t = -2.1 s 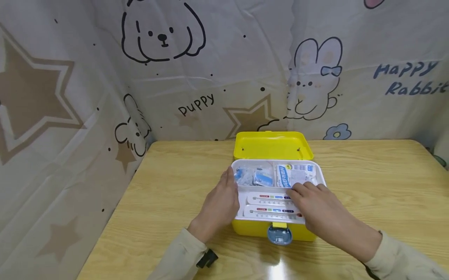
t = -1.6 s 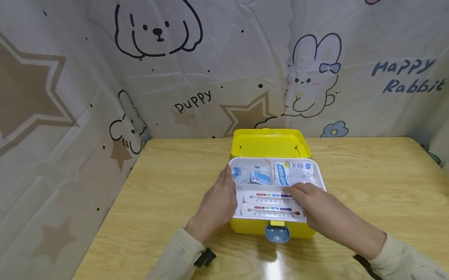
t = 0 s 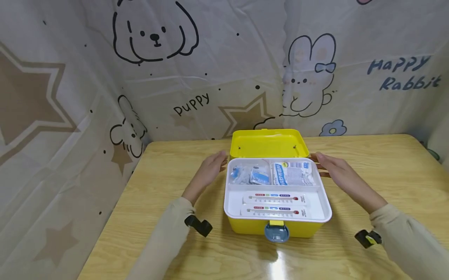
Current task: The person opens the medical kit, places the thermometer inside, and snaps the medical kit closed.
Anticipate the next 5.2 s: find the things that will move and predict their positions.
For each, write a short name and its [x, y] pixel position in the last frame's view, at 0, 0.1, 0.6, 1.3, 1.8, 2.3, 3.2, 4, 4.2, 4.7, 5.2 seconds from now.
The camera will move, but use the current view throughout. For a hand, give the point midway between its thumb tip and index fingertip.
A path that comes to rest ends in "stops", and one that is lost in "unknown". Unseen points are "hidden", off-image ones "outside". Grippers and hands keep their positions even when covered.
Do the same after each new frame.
yellow medical kit with blue handle and latch: [276, 191] [275, 190] [275, 189] [274, 183] [274, 180] [276, 180] [276, 182] [276, 187] [276, 189] [278, 192] [278, 192]
left hand: [226, 151] [231, 153] [231, 147] [225, 138] [224, 133] [224, 135] [223, 141] [222, 149] [222, 151] [223, 159] [223, 167]
right hand: [311, 155] [306, 153] [305, 150] [309, 142] [314, 135] [317, 137] [320, 142] [320, 150] [321, 152] [320, 161] [323, 167]

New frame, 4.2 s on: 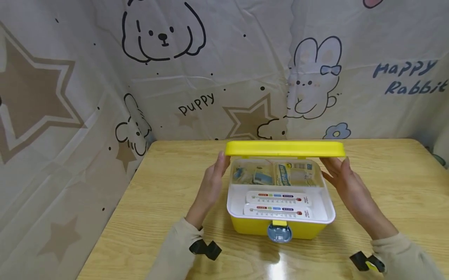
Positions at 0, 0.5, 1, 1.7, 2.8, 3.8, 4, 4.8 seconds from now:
left hand: [227, 150] [228, 158] [227, 166] [232, 173] [232, 181] [289, 244] [292, 238] [280, 223]
right hand: [326, 153] [325, 162] [328, 168] [326, 173] [324, 168] [305, 161] unknown

